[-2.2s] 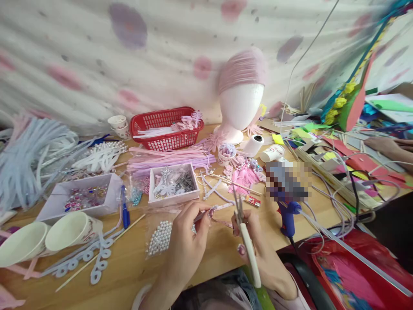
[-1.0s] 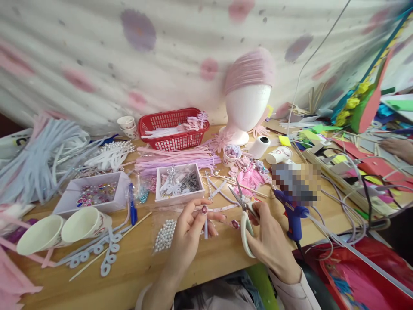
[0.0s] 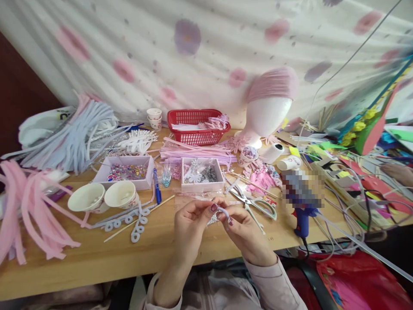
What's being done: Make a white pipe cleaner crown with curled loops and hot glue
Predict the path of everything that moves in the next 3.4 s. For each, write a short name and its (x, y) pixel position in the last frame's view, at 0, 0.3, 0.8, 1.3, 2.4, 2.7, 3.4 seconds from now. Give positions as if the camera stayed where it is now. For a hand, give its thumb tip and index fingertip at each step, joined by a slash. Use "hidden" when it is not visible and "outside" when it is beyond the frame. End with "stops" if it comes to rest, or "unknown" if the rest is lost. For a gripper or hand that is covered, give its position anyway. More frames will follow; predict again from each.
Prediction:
short white pipe cleaner piece: (221, 211) (226, 205) (231, 202) (231, 207) (234, 211) (234, 213) (215, 205)
left hand: (216, 204)/(214, 206) (224, 213)/(223, 208) (227, 212)/(234, 210) (227, 213)/(236, 212) (231, 213)/(233, 222) (227, 217)/(229, 234) (210, 207)/(210, 220)
right hand: (229, 221)/(223, 219) (229, 212)/(225, 207) (232, 205)/(222, 202) (233, 206)/(222, 203) (236, 216)/(228, 205) (236, 214)/(232, 207) (250, 207)/(217, 201)

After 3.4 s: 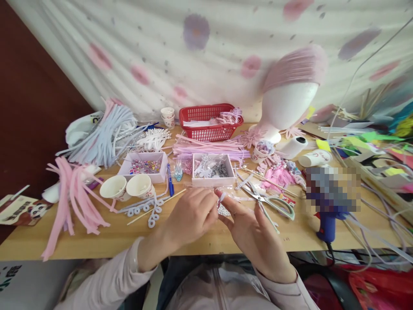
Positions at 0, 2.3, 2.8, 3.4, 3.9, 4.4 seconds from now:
short white pipe cleaner piece: (221, 198) (222, 201) (223, 206) (215, 202) (220, 200) (228, 213)
left hand: (216, 200)/(217, 213) (222, 207)/(215, 220) (224, 208)/(219, 226) (209, 201)/(209, 219) (205, 198)/(214, 202) (225, 209)/(224, 212)
right hand: (257, 202)/(223, 194) (263, 215)/(218, 196) (254, 215)/(219, 201) (228, 245)/(218, 200) (247, 204)/(219, 197) (231, 217)/(224, 219)

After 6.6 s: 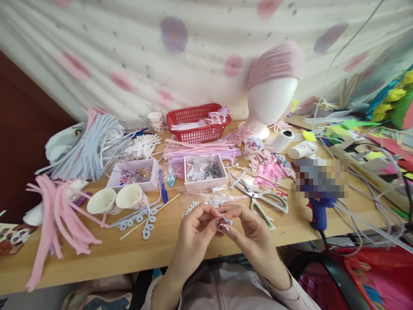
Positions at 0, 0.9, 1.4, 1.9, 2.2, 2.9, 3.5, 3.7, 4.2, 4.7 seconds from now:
short white pipe cleaner piece: (223, 222) (208, 227) (206, 230) (208, 225) (208, 224) (208, 218) (209, 213) (208, 211) (213, 211) (212, 211)
left hand: (223, 215)/(218, 220) (212, 221)/(205, 225) (210, 220)/(210, 237) (207, 219)/(205, 237) (206, 217)/(205, 236) (213, 212)/(199, 232) (207, 211)/(204, 230) (206, 206)/(203, 226) (210, 206)/(207, 226) (210, 207)/(206, 225)
right hand: (223, 225)/(224, 223) (217, 225)/(214, 233) (211, 228)/(209, 235) (214, 227)/(211, 238) (211, 225)/(213, 238) (208, 223)/(210, 234) (211, 213)/(214, 230) (212, 214)/(214, 228) (215, 212)/(215, 225) (216, 215)/(212, 220)

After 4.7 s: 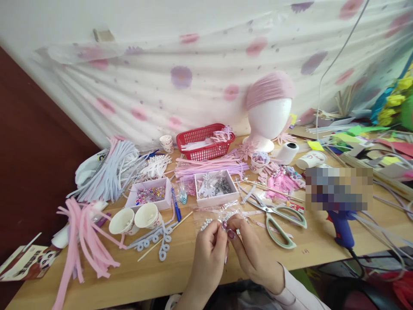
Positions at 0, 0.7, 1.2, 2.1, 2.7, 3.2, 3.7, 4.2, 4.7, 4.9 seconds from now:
scissors with pale green handles: (271, 211) (271, 211) (271, 211) (271, 211) (271, 211) (271, 211) (273, 212) (284, 227) (288, 231) (268, 242)
short white pipe cleaner piece: (226, 227) (226, 228) (226, 227) (225, 233) (234, 233) (223, 223) (222, 216) (229, 212) (243, 211) (250, 214)
left hand: (224, 224)/(222, 243) (227, 222)/(221, 243) (229, 222)/(221, 241) (224, 237)/(220, 249) (228, 233)/(227, 253) (218, 220)/(220, 240) (218, 214)/(224, 226) (226, 210)/(229, 226) (239, 208)/(243, 223) (247, 213)/(254, 228)
right hand: (231, 232)/(227, 237) (231, 234)/(226, 238) (233, 233)/(229, 240) (226, 231)/(229, 246) (235, 231)/(243, 252) (265, 220)/(266, 231) (282, 226)/(283, 219) (304, 220)/(288, 240) (306, 262)/(277, 235) (266, 276)/(256, 239)

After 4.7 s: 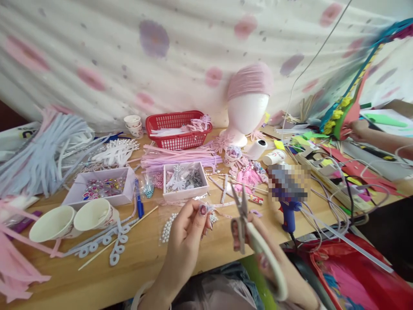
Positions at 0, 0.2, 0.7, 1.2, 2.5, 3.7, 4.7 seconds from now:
scissors with pale green handles: (249, 228) (229, 240) (229, 239) (233, 236) (233, 210) stops
short white pipe cleaner piece: (209, 209) (215, 214) (220, 215) (224, 208) (151, 243) (75, 276) (184, 225)
looped white pipe cleaner crown piece: (119, 245) (119, 245) (119, 245) (119, 245) (119, 245) (124, 250) (196, 237)
left hand: (204, 206)/(207, 221) (212, 212)/(218, 228) (214, 214)/(222, 224) (220, 205)/(225, 219) (145, 242)/(151, 244) (65, 281)/(67, 271) (186, 227)/(181, 223)
right hand: (260, 260)/(238, 230) (223, 278)/(219, 236) (219, 264)/(223, 234) (223, 241)/(230, 237) (185, 227)/(181, 227) (122, 251)/(123, 255) (190, 219)/(191, 227)

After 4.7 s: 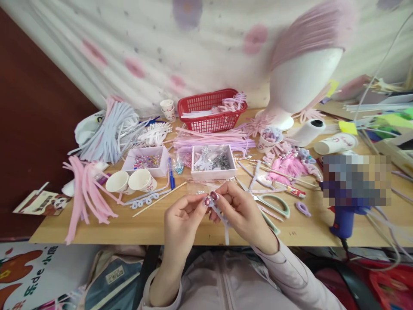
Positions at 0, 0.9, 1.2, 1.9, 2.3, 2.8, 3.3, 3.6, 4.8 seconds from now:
short white pipe cleaner piece: (208, 199) (196, 196) (190, 196) (192, 197) (193, 198) hidden hidden hidden hidden
looped white pipe cleaner crown piece: (219, 212) (206, 200) (200, 198) (202, 198) (203, 198) (209, 201) (221, 204) (220, 206) (223, 214)
left hand: (210, 201)/(206, 198) (193, 195)/(193, 194) (188, 195)/(187, 189) (190, 199)/(189, 194) (190, 199)/(189, 193) (204, 198)/(201, 208) (216, 209)/(209, 218) (217, 202)/(217, 214) (224, 221)/(215, 226)
right hand: (214, 195)/(214, 203) (206, 203)/(211, 205) (200, 203)/(208, 206) (199, 201)/(207, 206) (201, 202)/(208, 207) (214, 192)/(211, 195) (224, 197)/(225, 193) (220, 203)/(224, 210) (225, 207)/(223, 204)

